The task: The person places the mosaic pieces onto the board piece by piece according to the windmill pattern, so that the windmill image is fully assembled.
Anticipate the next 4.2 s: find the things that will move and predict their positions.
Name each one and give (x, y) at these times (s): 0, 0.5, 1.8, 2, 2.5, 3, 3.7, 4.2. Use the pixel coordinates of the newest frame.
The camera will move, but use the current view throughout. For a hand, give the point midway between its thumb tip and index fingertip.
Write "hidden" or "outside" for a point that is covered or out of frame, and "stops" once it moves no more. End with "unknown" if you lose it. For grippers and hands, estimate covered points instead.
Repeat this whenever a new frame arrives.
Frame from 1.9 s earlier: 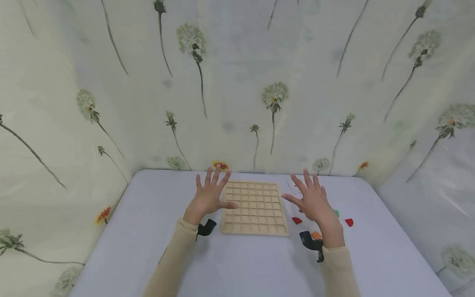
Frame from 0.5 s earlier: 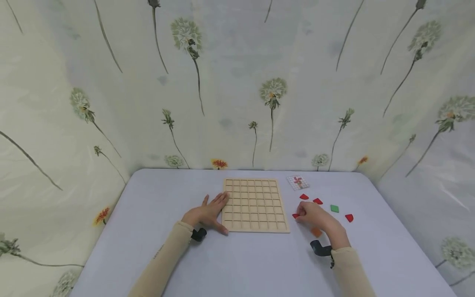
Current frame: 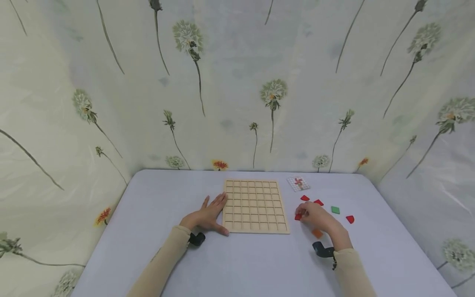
red quarter-circle mosaic piece: (298, 217) (298, 216) (264, 189) (259, 189) (254, 188) stops
right hand: (305, 215) (306, 215) (272, 189) (267, 187) (262, 186) stops

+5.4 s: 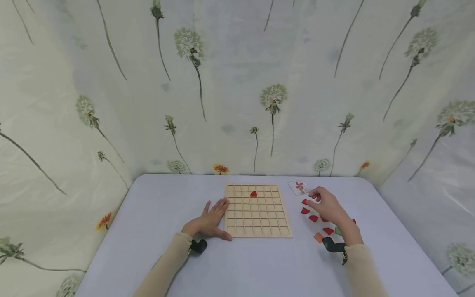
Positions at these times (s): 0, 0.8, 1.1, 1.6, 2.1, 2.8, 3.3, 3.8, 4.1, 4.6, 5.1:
red quarter-circle mosaic piece: (313, 218) (313, 218) (313, 218) (313, 219) (313, 220) (312, 218) (312, 217) (308, 214) (298, 210) (276, 201) (261, 198)
right hand: (315, 197) (321, 213) (321, 215) (319, 216) (319, 216) (319, 217) (318, 217) (313, 213) (304, 209) (283, 201) (269, 198)

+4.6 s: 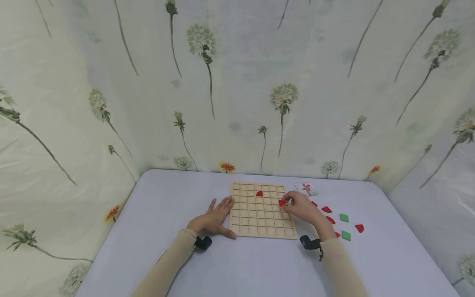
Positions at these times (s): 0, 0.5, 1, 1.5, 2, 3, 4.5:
red quarter-circle mosaic piece: (282, 202) (268, 198) (263, 199) stops
right hand: (290, 202) (275, 198) (271, 198) (270, 197) (268, 198) (268, 197) (317, 211)

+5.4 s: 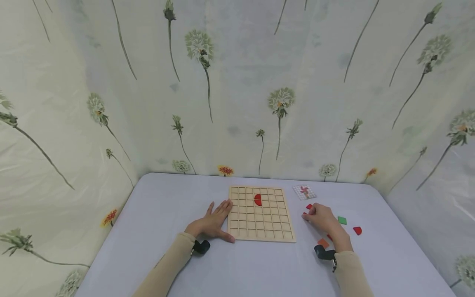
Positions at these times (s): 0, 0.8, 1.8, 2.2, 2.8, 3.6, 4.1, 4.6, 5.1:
red quarter-circle mosaic piece: (305, 214) (306, 216) (304, 215) (301, 213) (280, 202) (268, 202) stops
right hand: (313, 214) (311, 213) (311, 213) (309, 210) (288, 201) (275, 200) stops

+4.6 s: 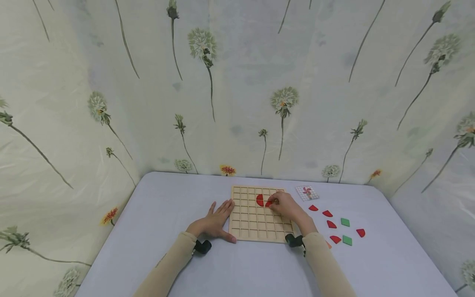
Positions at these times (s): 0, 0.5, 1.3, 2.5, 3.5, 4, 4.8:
red quarter-circle mosaic piece: hidden hidden hidden (315, 206) (308, 209) (308, 209) (295, 205)
right hand: (276, 202) (276, 202) (284, 200) (319, 207) (314, 206) (315, 209) (301, 204)

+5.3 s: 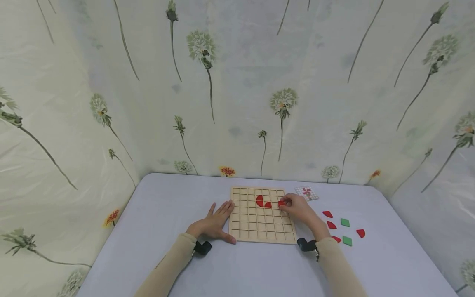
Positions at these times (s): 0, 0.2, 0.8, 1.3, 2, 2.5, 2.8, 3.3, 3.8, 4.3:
right hand: (287, 202) (284, 202) (282, 203) (282, 203) (283, 203) (297, 207) (311, 210) (333, 213) stops

